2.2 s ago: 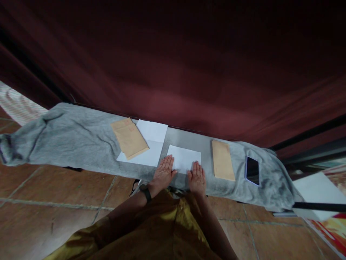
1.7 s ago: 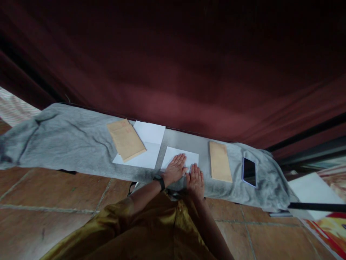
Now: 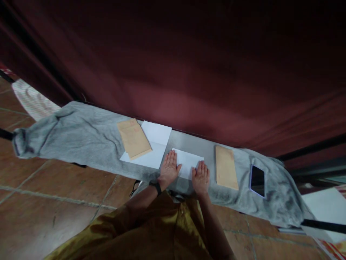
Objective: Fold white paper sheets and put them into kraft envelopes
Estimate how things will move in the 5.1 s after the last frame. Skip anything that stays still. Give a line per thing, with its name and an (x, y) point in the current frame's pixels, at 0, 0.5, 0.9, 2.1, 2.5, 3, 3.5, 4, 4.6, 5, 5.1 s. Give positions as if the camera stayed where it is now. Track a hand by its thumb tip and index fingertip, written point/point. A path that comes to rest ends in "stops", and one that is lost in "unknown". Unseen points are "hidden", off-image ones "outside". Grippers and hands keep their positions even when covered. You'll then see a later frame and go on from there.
folded white paper sheet: (187, 164) (186, 164) (186, 163) (186, 164) (186, 164) (186, 164) (186, 164) (197, 148) (187, 169) stops
left hand: (180, 165)/(178, 153) (186, 173)/(189, 165) (187, 173)/(190, 164) (182, 160)/(183, 152) (180, 161)/(178, 152) (176, 171)/(174, 160) (176, 172)/(175, 160) (172, 170)/(171, 158) (181, 173)/(184, 170) (167, 175)/(178, 170) (168, 175)/(178, 171)
right hand: (194, 170)/(200, 162) (194, 170)/(200, 162) (194, 170)/(200, 162) (188, 163)/(193, 156) (193, 168)/(200, 161) (199, 173)/(204, 167) (200, 170)/(201, 172) (209, 160)/(207, 156) (192, 190)/(187, 184) (202, 190)/(196, 177) (201, 188)/(195, 176)

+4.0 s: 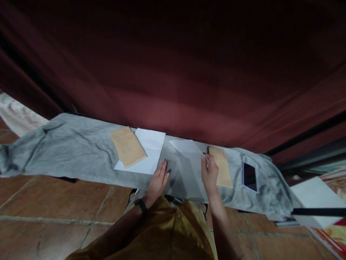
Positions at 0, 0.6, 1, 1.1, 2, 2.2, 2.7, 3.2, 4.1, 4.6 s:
folded white paper sheet: (190, 150) (182, 172) (182, 173) (183, 172) (182, 168) stops
left hand: (167, 174)/(166, 163) (176, 176)/(180, 173) (164, 180)/(174, 174) (164, 180)/(174, 175) (172, 177)/(171, 180) (172, 171)/(171, 176) (172, 168)/(173, 165) (172, 168)/(173, 161) (185, 185)/(189, 175) (181, 180)/(181, 168)
right hand: (202, 160)/(200, 157) (188, 193)/(183, 187) (198, 192)/(192, 179) (198, 189)/(191, 179) (192, 180)/(189, 178) (193, 175)/(192, 177) (192, 172)/(194, 171) (191, 171)/(194, 167) (183, 174)/(182, 165) (185, 175)/(188, 165)

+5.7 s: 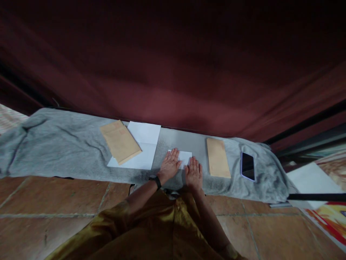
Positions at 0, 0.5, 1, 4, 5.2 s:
left hand: (180, 162)/(179, 153) (173, 162)/(175, 152) (176, 161)/(176, 151) (180, 164)/(176, 152) (174, 167)/(174, 157)
right hand: (187, 168)/(191, 159) (176, 164)/(176, 155) (183, 161)/(186, 152) unknown

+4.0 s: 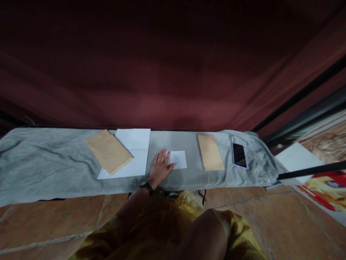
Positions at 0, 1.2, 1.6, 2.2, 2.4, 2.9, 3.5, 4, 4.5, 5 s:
folded white paper sheet: (175, 160) (174, 160) (173, 158) (173, 160) (174, 160) (173, 160) (173, 160) (173, 146) (170, 156) (171, 158)
left hand: (174, 164)/(169, 153) (168, 169)/(167, 159) (172, 166)/(174, 156) (163, 163)/(161, 153) (169, 167)/(170, 156) (170, 171)/(169, 161) (161, 170)/(169, 165) (165, 158)/(165, 156) (162, 161)/(162, 157) (163, 160)/(165, 153)

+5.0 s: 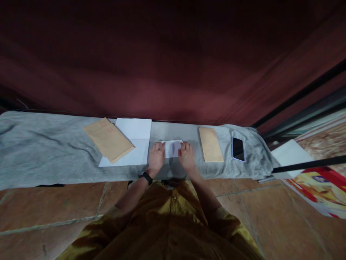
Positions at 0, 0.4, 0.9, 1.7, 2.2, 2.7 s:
left hand: (165, 151)/(166, 144) (169, 154)/(169, 145) (167, 154)/(166, 144) (165, 158)/(165, 148) (140, 158)/(141, 150) (126, 162)/(130, 160)
right hand: (180, 151)/(179, 144) (173, 151)/(173, 143) (176, 151)/(178, 143) (167, 152)/(166, 145) (172, 152)/(173, 143) (172, 152)/(173, 145)

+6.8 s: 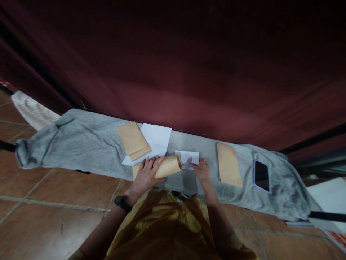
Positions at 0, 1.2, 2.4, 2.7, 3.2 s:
folded white paper sheet: (188, 160) (192, 167) (189, 165) (191, 167) (191, 167)
kraft envelope: (157, 170) (158, 170) (168, 172) (170, 171) (171, 170)
left hand: (162, 177)/(163, 157) (163, 180)/(163, 159) (171, 183)/(173, 161) (172, 183)/(175, 161) (173, 182)/(176, 161)
right hand: (193, 165)/(198, 162) (202, 170)/(203, 174) (190, 173)/(187, 171) (190, 172)/(188, 171) (191, 171)/(191, 171)

